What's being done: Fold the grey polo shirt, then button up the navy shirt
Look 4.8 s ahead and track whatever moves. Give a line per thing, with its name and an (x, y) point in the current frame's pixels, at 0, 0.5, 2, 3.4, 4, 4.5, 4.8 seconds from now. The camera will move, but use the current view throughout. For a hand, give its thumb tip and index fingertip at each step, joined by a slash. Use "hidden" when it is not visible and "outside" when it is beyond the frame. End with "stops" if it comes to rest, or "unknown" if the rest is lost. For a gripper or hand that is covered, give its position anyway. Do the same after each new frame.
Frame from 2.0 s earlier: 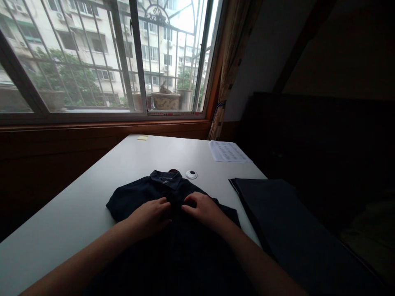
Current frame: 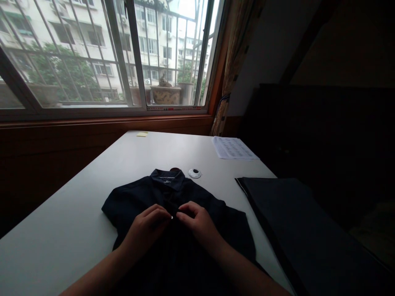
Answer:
right hand: (178, 214)/(177, 213) (177, 215)/(176, 219) (177, 215)/(178, 220) stops

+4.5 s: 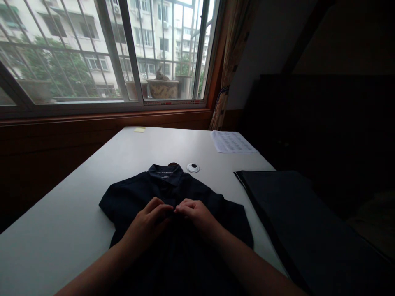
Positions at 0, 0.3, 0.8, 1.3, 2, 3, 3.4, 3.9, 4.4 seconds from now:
left hand: (168, 218)/(173, 211) (168, 217)/(171, 215) (169, 218)/(169, 219) (168, 218)/(169, 221) (167, 217)/(169, 220) (168, 217)/(169, 222) stops
right hand: (176, 207)/(176, 216) (176, 207)/(175, 216) (176, 209)/(173, 215) (178, 210)/(177, 214) (180, 216)/(179, 216) (177, 216)/(177, 217) (176, 217)/(176, 218) (177, 219)/(175, 219) (177, 221)/(175, 220)

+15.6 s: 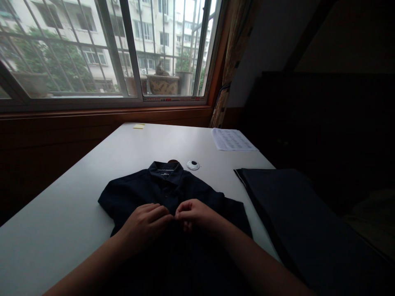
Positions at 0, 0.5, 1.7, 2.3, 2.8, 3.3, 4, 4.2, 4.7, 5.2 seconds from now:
left hand: (169, 224)/(173, 222) (169, 224)/(172, 222) (169, 223)/(171, 220) (168, 223)/(172, 220) (167, 221)/(172, 218) (166, 215)/(172, 210) (164, 214)/(174, 209) (161, 210)/(172, 202) (158, 209)/(169, 198) (158, 208)/(168, 197)
right hand: (176, 219)/(175, 218) (177, 220)/(175, 218) (174, 218)/(176, 218) (175, 218)/(177, 218) (175, 213)/(176, 215) (174, 216)/(175, 215) (172, 226)/(176, 223) (172, 229)/(176, 224) stops

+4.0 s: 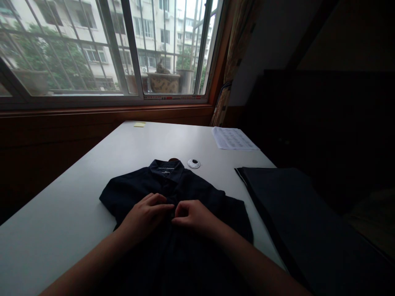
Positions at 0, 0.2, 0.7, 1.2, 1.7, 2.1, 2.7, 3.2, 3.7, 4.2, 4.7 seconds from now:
left hand: (165, 212)/(175, 207) (162, 207)/(172, 200) (159, 206)/(169, 196) (159, 206)/(169, 195) (160, 206)/(168, 194) (160, 206)/(166, 192) (159, 205)/(164, 194) (159, 205)/(164, 195) (158, 205)/(164, 195) (157, 203)/(165, 189) (156, 202)/(162, 188)
right hand: (172, 224)/(176, 221) (172, 226)/(177, 221) (173, 230)/(171, 215) (173, 228)/(171, 219) (172, 222)/(172, 217) (170, 221)/(169, 217) (168, 220)/(170, 217) (169, 221)/(168, 217) (170, 222)/(169, 216) (167, 225)/(172, 215) (167, 228)/(171, 226)

